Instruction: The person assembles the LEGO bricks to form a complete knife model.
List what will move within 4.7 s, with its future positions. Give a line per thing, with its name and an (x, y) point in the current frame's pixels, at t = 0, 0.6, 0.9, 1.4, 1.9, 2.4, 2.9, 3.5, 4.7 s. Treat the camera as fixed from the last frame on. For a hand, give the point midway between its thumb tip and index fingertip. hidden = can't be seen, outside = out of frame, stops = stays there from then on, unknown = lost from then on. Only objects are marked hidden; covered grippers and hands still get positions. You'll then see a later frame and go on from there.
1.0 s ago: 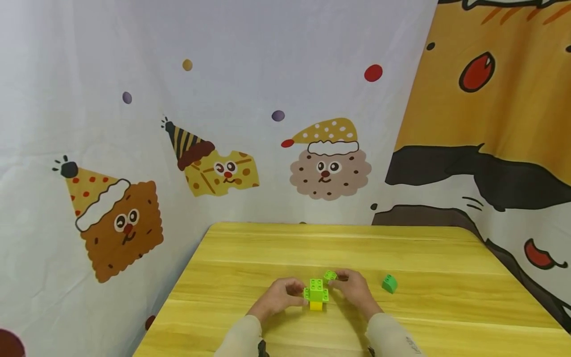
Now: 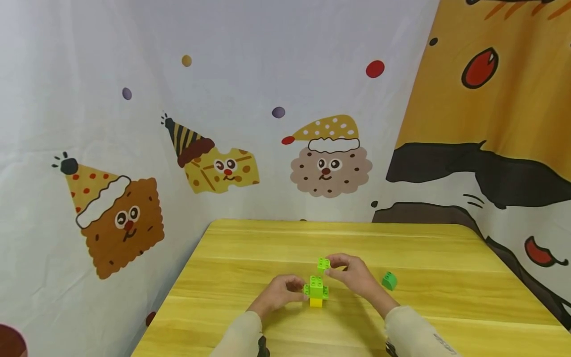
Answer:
small lime green square brick: (324, 264) (318, 274) stops
right hand: (326, 266) (321, 276) (320, 277) (319, 278) (318, 280) (318, 280) (318, 280) (323, 279) (398, 264)

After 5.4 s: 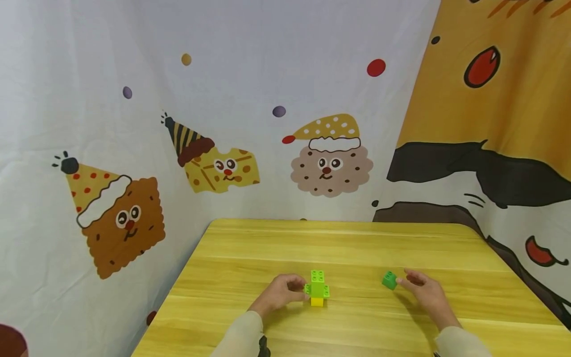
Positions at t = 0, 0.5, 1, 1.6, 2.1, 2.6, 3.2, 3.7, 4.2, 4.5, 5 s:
dark green sloped brick: (390, 281) (391, 280) (390, 278) (389, 279) (381, 275) (365, 266) (346, 258) (330, 261) (319, 268) stops
right hand: (405, 275) (399, 278) (396, 280) (394, 280) (386, 276) (369, 268) (348, 258) (331, 263) (320, 270) stops

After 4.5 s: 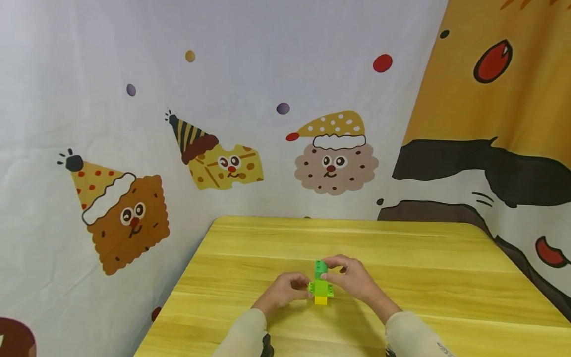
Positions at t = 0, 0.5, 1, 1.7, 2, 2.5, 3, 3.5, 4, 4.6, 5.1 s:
right hand: (322, 271) (323, 272) (322, 272) (322, 274) (322, 275) (322, 275) (323, 275) (324, 275) (329, 280) (330, 282) (332, 287)

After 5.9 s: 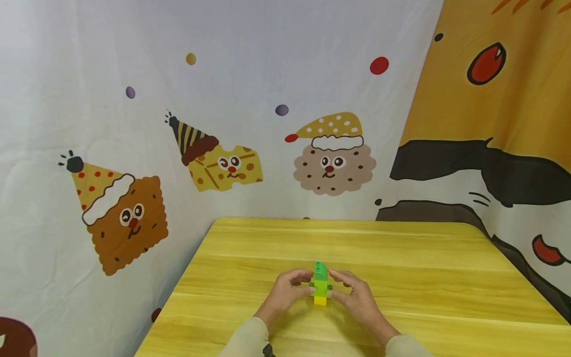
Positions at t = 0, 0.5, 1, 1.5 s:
small lime green square brick: (320, 283) (322, 281) (322, 275) (323, 270)
dark green sloped brick: (320, 271) (321, 269) (321, 264) (321, 258)

